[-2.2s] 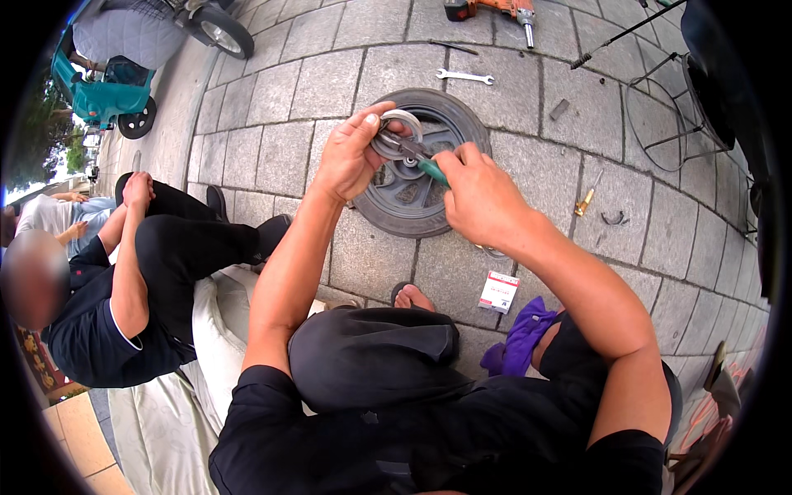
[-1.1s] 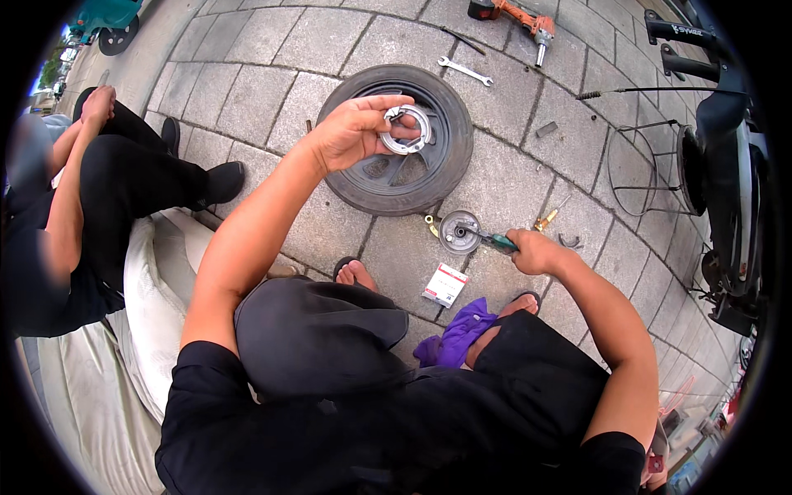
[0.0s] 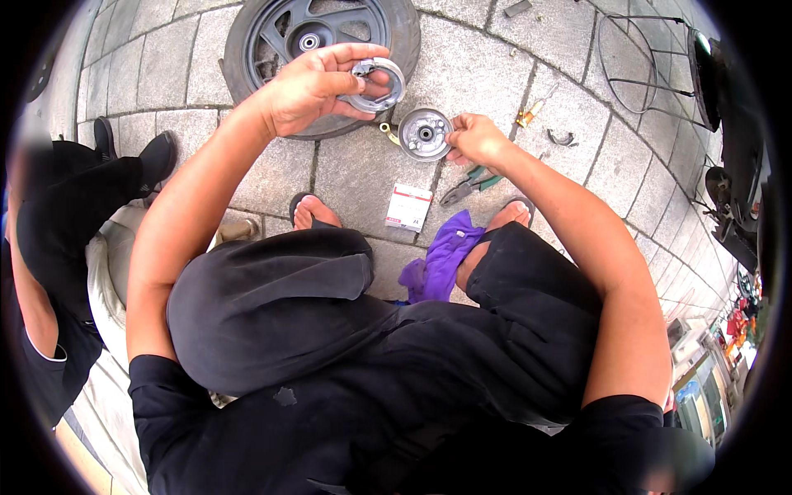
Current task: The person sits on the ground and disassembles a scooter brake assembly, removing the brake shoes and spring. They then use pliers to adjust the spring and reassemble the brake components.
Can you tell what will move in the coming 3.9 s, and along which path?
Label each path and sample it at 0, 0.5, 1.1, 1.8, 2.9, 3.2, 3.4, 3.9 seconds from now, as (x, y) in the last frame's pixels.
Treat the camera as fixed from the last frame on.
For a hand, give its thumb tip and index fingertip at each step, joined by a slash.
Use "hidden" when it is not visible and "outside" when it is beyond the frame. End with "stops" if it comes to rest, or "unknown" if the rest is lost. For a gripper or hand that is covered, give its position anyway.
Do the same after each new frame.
silver brake shoe pair with springs: (375, 84) (410, 92) (410, 98) (417, 105) (424, 99) (464, 106) (471, 102) (457, 120)
round metal brake backing plate with lever: (426, 134) (463, 100) (467, 99) stops
left hand: (368, 82)/(387, 54) (403, 87)/(422, 64) (404, 95)/(423, 74) (407, 103)/(431, 78) (413, 91)/(440, 74) (433, 107)/(487, 102) (424, 108)/(473, 77) (452, 103)/(450, 106)
right hand: (446, 136)/(448, 131) (485, 97)/(481, 90) (464, 126)/(462, 110) (473, 132)/(467, 123) (470, 106)/(473, 127) (487, 88)/(473, 122) (491, 99)/(482, 124) (475, 120)/(468, 125)

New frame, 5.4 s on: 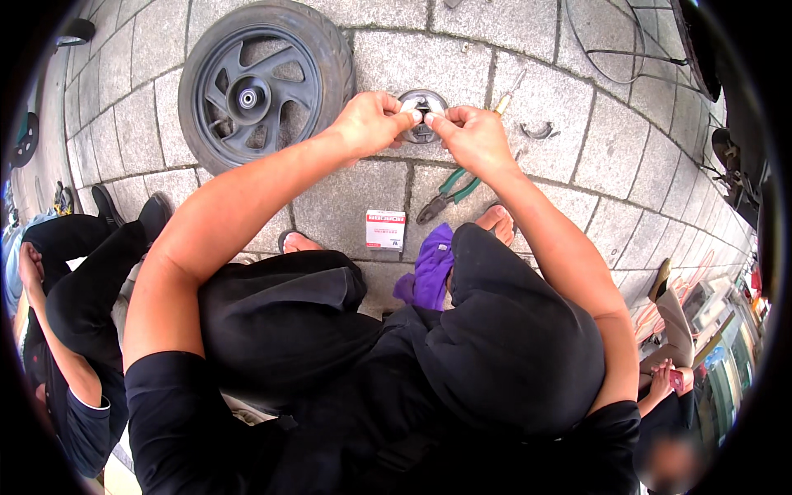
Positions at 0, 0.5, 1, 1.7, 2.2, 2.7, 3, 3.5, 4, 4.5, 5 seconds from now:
right hand: (430, 120)/(442, 126) (432, 122)/(446, 129) (431, 119)/(443, 125) (430, 116)/(437, 121) (426, 116)/(440, 118) (433, 124)/(446, 119) (434, 124)/(448, 123) (431, 120)/(451, 122) (434, 115)/(450, 110) (435, 111)/(447, 106) (437, 110)/(443, 103)

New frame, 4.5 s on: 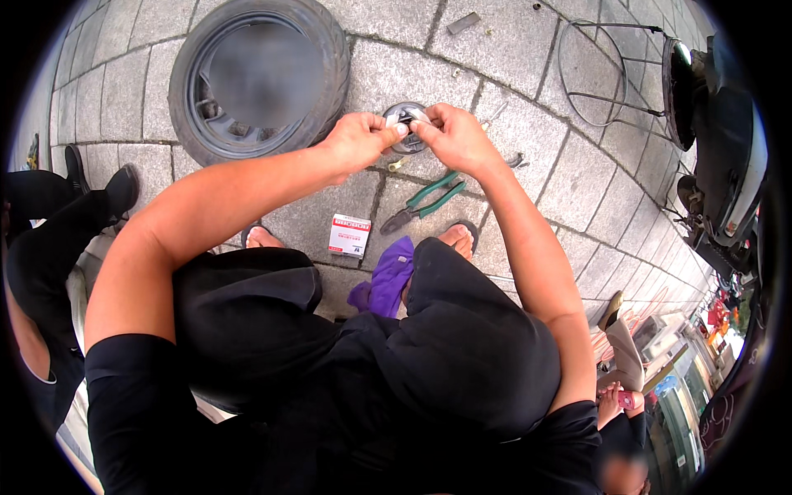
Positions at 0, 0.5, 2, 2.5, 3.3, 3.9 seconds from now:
silver brake shoe pair with springs: (406, 121) (406, 123) (395, 129) (394, 133) (395, 136) (414, 125)
left hand: (406, 132)/(396, 139) (405, 132)/(394, 136) (400, 134)/(387, 145) (400, 135)/(389, 145) (361, 147)/(350, 134) (401, 105)/(389, 102)
right hand: (417, 127)/(428, 125) (419, 126)/(425, 121) (402, 132)/(397, 111) (402, 132)/(396, 111) (409, 131)/(404, 108) (423, 118)/(420, 100)

